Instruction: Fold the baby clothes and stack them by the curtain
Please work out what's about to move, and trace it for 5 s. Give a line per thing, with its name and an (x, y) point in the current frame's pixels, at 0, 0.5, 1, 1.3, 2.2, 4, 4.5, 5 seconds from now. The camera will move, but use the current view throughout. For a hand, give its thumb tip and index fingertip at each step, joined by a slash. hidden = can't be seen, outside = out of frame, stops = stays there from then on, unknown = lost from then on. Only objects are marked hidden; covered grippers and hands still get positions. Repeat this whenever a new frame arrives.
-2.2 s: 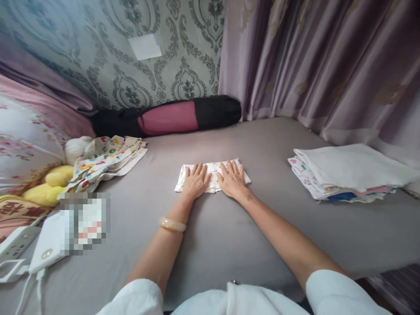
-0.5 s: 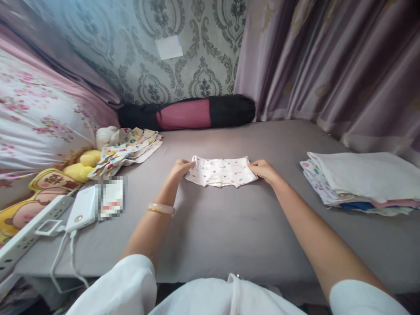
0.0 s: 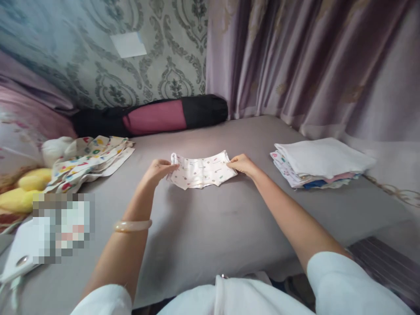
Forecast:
folded white baby garment with tiny prints: (203, 171) (222, 165) (282, 149) (315, 148) (324, 153) (328, 157) stops
left hand: (179, 165)/(175, 170) (201, 158)/(199, 159) (259, 144)/(255, 148) (287, 146)/(280, 150) (307, 156)/(302, 160) unknown
right hand: (227, 166)/(228, 167) (258, 159)/(254, 160) (324, 136)/(323, 135) unknown

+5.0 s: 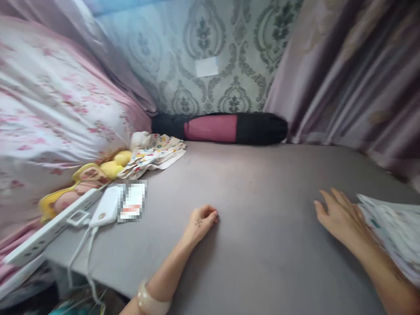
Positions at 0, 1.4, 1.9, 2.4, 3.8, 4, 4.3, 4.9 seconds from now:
baby shirt with colorful letters: (154, 152) (154, 152) (154, 152) (159, 151) (231, 173) (231, 174) (228, 175) (233, 178)
right hand: (319, 202)/(319, 192) (253, 199)/(257, 190) (254, 199)/(257, 190) (254, 199)/(257, 190) (258, 195)/(265, 180) (256, 197)/(258, 183) (252, 197)/(255, 184) (282, 186)/(276, 183)

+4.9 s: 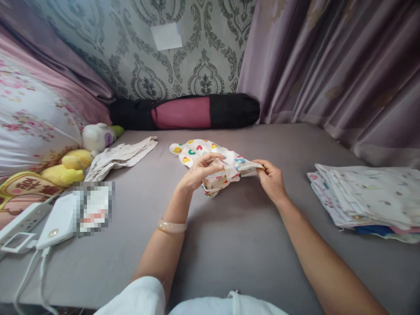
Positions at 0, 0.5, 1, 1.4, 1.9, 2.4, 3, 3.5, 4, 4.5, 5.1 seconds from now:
baby shirt with colorful letters: (213, 164) (223, 169) (219, 167) (222, 168) (226, 166) (228, 164) (225, 165) (225, 168) (218, 169) (228, 147) (227, 107)
left hand: (222, 166)/(222, 159) (220, 164)/(221, 158) (228, 168)/(229, 164) (224, 168)/(225, 164) (219, 157)/(221, 161) (238, 171)/(222, 179) (228, 183)/(224, 179) (212, 182)/(210, 182) (170, 143)/(168, 141) (173, 113)/(171, 116) (151, 2)/(159, 21)
right hand: (256, 166)/(251, 163) (260, 173)/(260, 178) (244, 175)/(239, 176) (250, 169)/(246, 173) (254, 166)/(253, 168) (260, 164)/(261, 169) (259, 166)/(258, 168) (249, 177)/(248, 175) (238, 173)/(232, 172) (295, 110)/(283, 116) outside/(308, 5)

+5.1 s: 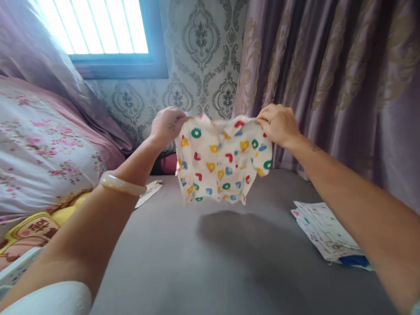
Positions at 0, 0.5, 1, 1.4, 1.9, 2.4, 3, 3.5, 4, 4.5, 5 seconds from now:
baby shirt with colorful letters: (220, 161) (218, 144) (218, 160) (223, 160) (224, 164) (222, 204) (217, 239) (217, 241) (214, 228) stops
right hand: (254, 120)/(252, 123) (251, 123)/(248, 128) (251, 126)/(248, 129) (257, 120)/(253, 122) (262, 123)/(259, 124) (271, 124)/(264, 125) (237, 186)/(237, 189) (239, 189)/(236, 190) (234, 185)/(231, 186) (233, 185)/(236, 192) (248, 191)/(248, 192)

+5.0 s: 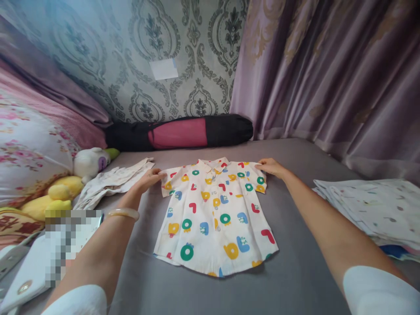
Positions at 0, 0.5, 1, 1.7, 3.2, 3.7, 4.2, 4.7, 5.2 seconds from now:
left hand: (168, 174)/(164, 177) (164, 174)/(163, 173) (169, 182)/(164, 180) (171, 228)/(162, 232) (229, 230)/(223, 209) (230, 231)/(223, 209) (229, 231)/(222, 209) (233, 239)/(225, 210) (227, 210)/(223, 210)
right hand: (256, 167)/(255, 168) (258, 167)/(259, 168) (255, 174)/(252, 170) (261, 226)/(272, 237) (227, 211)/(226, 195) (222, 175)/(223, 167) (221, 175)/(224, 166) (239, 221)/(235, 203) (262, 216)/(261, 210)

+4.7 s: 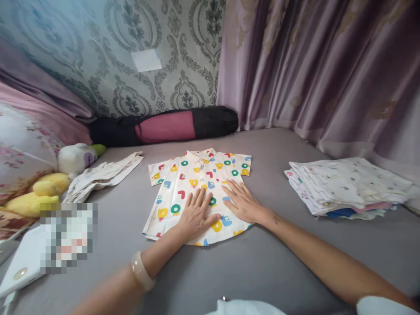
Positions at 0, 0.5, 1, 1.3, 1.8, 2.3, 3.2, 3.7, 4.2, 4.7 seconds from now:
left hand: (219, 217)/(212, 194) (214, 193)/(211, 194) (236, 177)/(237, 175) (252, 179)/(246, 175) (248, 172)/(247, 172) (242, 166)/(243, 166) (219, 162)/(215, 166) (210, 167)/(206, 170) (207, 170)/(204, 158) (206, 170)/(209, 160)
right hand: (225, 201)/(222, 187) (244, 195)/(244, 192) (248, 194)/(250, 199) (247, 198)/(250, 201) (248, 198)/(250, 203) (246, 199)/(245, 192) (244, 206)/(241, 184) (238, 210)/(231, 197) (235, 217)/(224, 199) (219, 183)/(219, 170)

